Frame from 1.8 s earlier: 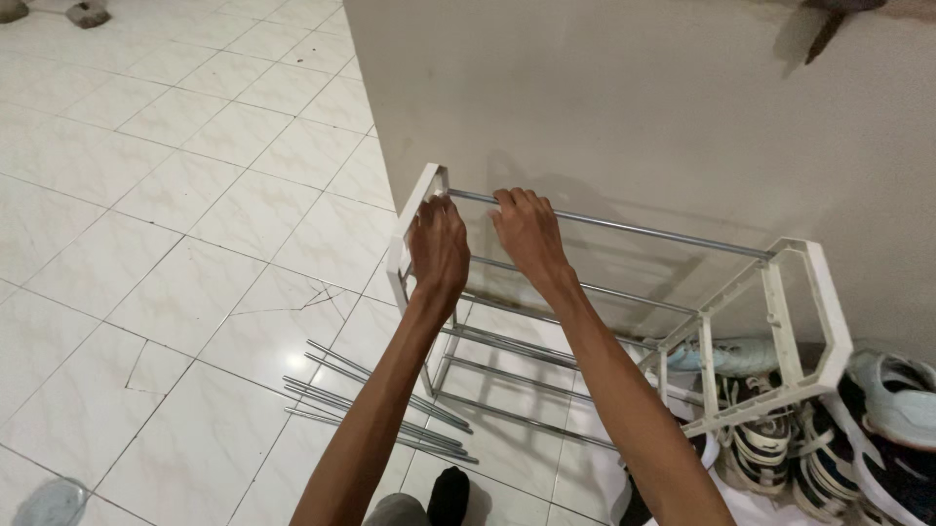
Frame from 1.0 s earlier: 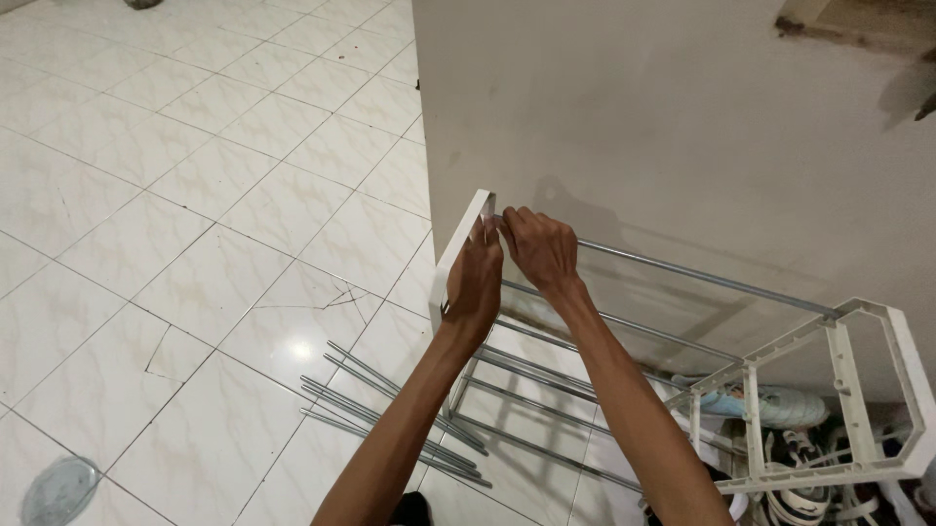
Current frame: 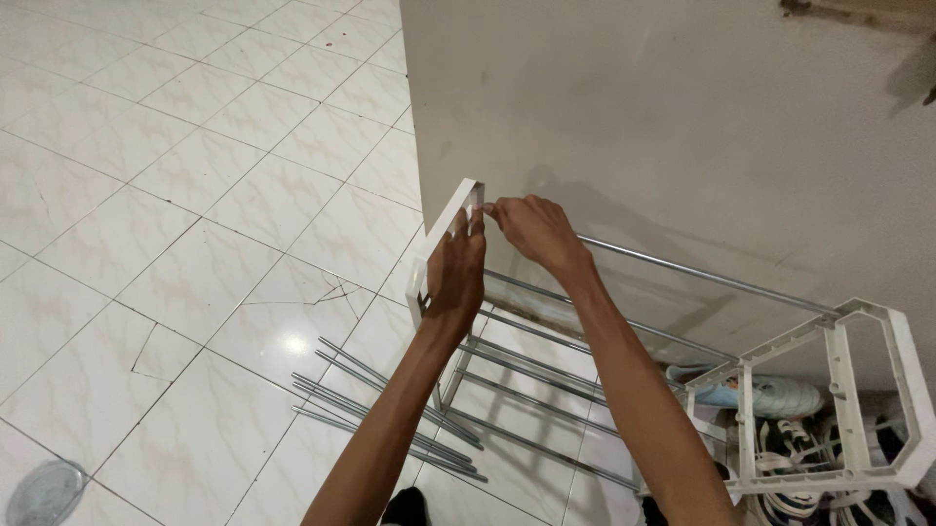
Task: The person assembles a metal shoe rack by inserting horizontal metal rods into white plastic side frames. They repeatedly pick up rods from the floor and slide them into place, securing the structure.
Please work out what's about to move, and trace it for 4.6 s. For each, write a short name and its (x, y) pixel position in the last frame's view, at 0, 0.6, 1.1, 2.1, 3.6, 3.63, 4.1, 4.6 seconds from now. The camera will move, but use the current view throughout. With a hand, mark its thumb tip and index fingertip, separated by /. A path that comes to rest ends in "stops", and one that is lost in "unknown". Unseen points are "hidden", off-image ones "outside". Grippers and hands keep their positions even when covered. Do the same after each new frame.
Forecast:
silver metal rod: (658, 260) (648, 253) (642, 259) (646, 270) (669, 353) (664, 364) (590, 367) (597, 351)
left hand: (468, 246)/(472, 205) (453, 250)/(457, 204) (456, 239)/(456, 204) (454, 248)/(457, 212) (420, 341)/(437, 317) (419, 341)/(435, 318) (412, 340)/(416, 329) (438, 317)/(456, 294)
right hand: (487, 207)/(507, 225) (482, 215)/(496, 219) (476, 210)/(498, 222) (472, 216)/(491, 220) (473, 338)/(462, 324) (469, 342)/(460, 327) (462, 356)/(462, 337) (475, 339)/(471, 321)

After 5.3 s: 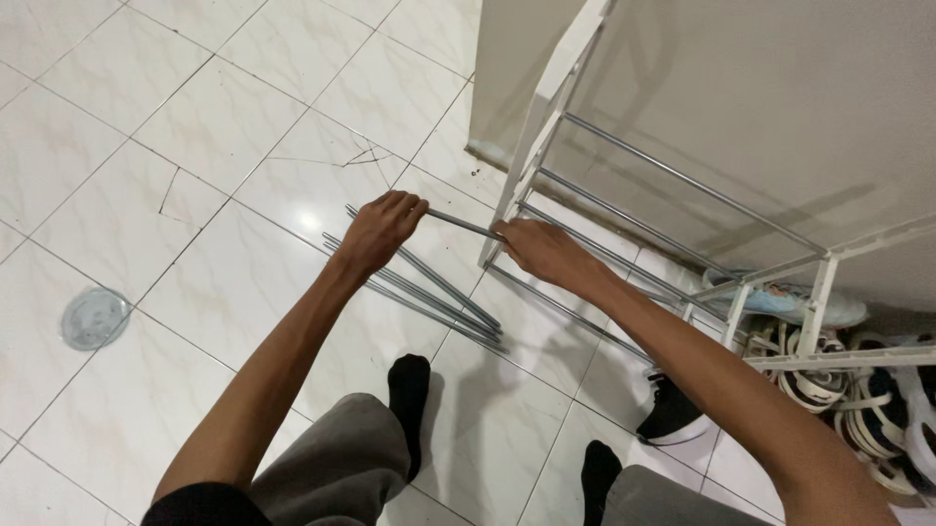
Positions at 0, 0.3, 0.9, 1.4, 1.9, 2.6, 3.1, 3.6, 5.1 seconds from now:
silver metal rod: (490, 234) (455, 266) (439, 273) (432, 275) (434, 275) (432, 231) stops
left hand: (404, 219)/(421, 203) (375, 248)/(386, 237) (422, 280)/(429, 260) (425, 301)/(433, 276) (425, 310)/(433, 282) (473, 300)/(477, 282) (557, 246)/(576, 216) (654, 252)/(687, 226) (730, 266)/(780, 243)
right hand: (509, 249)/(498, 232) (498, 289)/(497, 282) (472, 295)/(474, 297) (465, 300)/(464, 301) (453, 299)/(453, 294) (493, 287)/(499, 284) (618, 264)/(627, 267) (754, 305)/(768, 290) (740, 358)/(749, 337)

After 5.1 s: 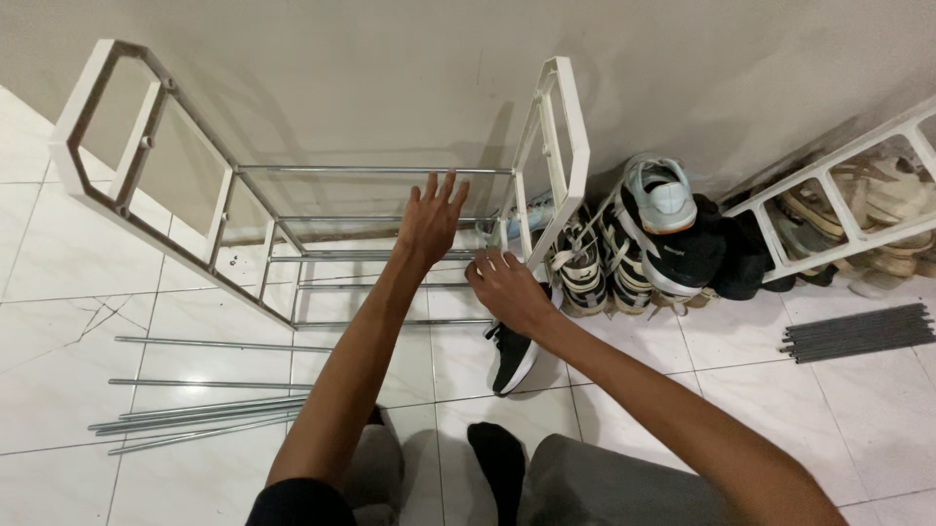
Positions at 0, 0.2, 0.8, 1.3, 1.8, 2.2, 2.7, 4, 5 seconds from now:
left hand: (447, 217)/(462, 180) (446, 220)/(461, 182) (470, 188)/(480, 158) (491, 176)/(484, 166) (497, 165)/(485, 169) (491, 173)/(495, 164) (498, 171)/(492, 166) (495, 173)/(493, 165) (486, 181)/(500, 165)
right hand: (486, 284)/(479, 264) (504, 310)/(516, 297) (504, 180)/(527, 149) (506, 177)/(522, 161) (509, 173)/(523, 157) stops

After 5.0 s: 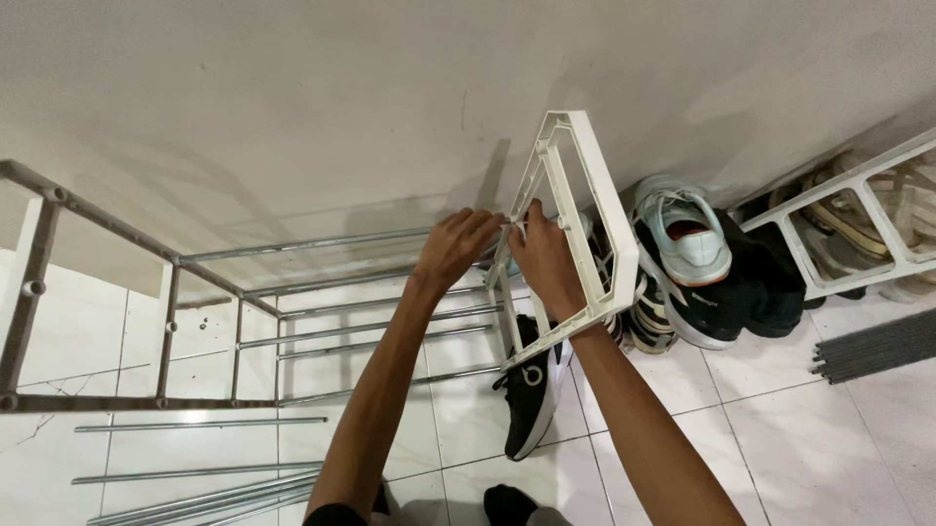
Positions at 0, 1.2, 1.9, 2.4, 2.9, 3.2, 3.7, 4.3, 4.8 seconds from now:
white plastic side frame: (553, 251) (563, 248) (563, 247) (566, 245) (572, 244) (566, 241) (566, 239) stops
left hand: (485, 234)/(500, 217) (495, 228)/(499, 215) (500, 220)/(495, 214) (500, 226)/(505, 212) (508, 219)/(505, 213) (504, 219)/(501, 212) (491, 233)/(508, 208) (512, 215)/(510, 207) (507, 215)/(506, 205)
right hand: (511, 229)/(526, 217) (515, 226)/(531, 210) (513, 224)/(531, 200) (518, 222)/(534, 203) stops

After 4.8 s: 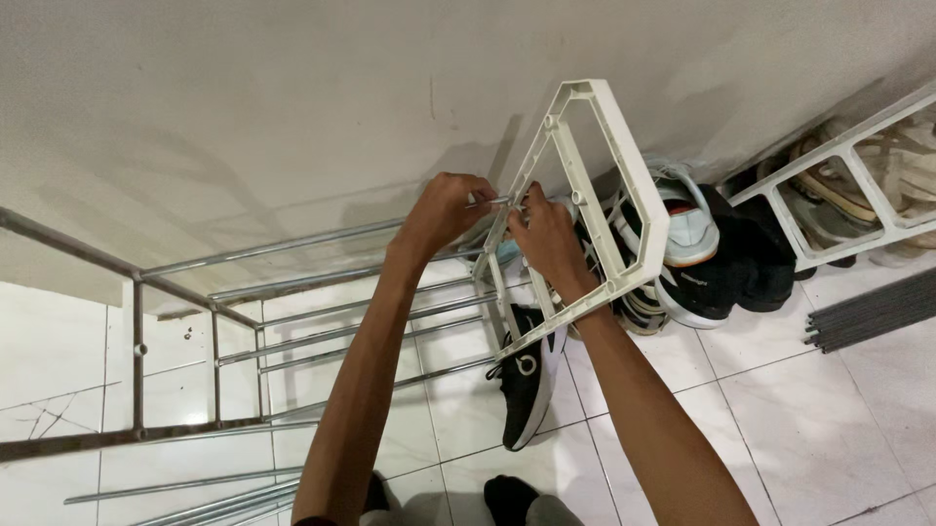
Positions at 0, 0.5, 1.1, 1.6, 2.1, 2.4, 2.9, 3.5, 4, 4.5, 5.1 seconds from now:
silver metal rod: (325, 237) (325, 234) (335, 239) (335, 239) (335, 239) (335, 239) (335, 239) (342, 250) (348, 250) (332, 254) (355, 242)
white plastic side frame: (129, 348) (129, 348) (129, 348) (129, 348) (129, 348) (129, 348) (107, 344) (91, 371) (91, 376) (83, 363) (90, 364)
white plastic side frame: (563, 229) (536, 230) (529, 259) stops
left hand: (495, 209)/(494, 198) (486, 208)/(485, 200) (382, 264)/(385, 254) (290, 321)/(295, 311) (244, 317)/(220, 283) (233, 314)/(196, 278) (208, 317)/(171, 279) (215, 340)/(166, 306) (214, 349)/(167, 306) stops
right hand: (510, 211)/(522, 199) (496, 210)/(505, 197) (544, 274)/(547, 258) (521, 360)/(543, 358) (398, 315)/(420, 295) (332, 293)/(332, 267) (233, 298)/(207, 263) (204, 297)/(205, 288) (204, 291)/(226, 286) (211, 293)/(209, 283) (230, 281)/(243, 275)

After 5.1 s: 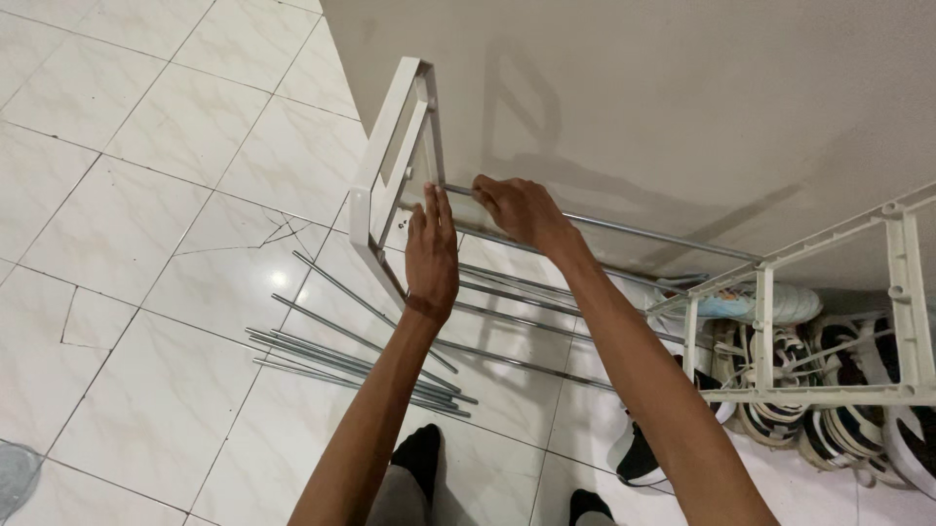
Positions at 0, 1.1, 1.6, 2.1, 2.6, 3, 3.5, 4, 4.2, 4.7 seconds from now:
silver metal rod: (603, 224) (598, 220) (612, 207) (605, 219) (608, 224) (613, 212) (606, 225) (613, 212) (611, 210) (606, 225)
right hand: (478, 197)/(486, 199) (483, 194)/(495, 192) (484, 192)/(503, 199) (481, 193)/(497, 203) (468, 200)/(471, 196) (476, 195)/(485, 200) (453, 200)/(459, 187) (454, 192)/(465, 197) (463, 190)/(471, 199) (457, 200)/(458, 189)

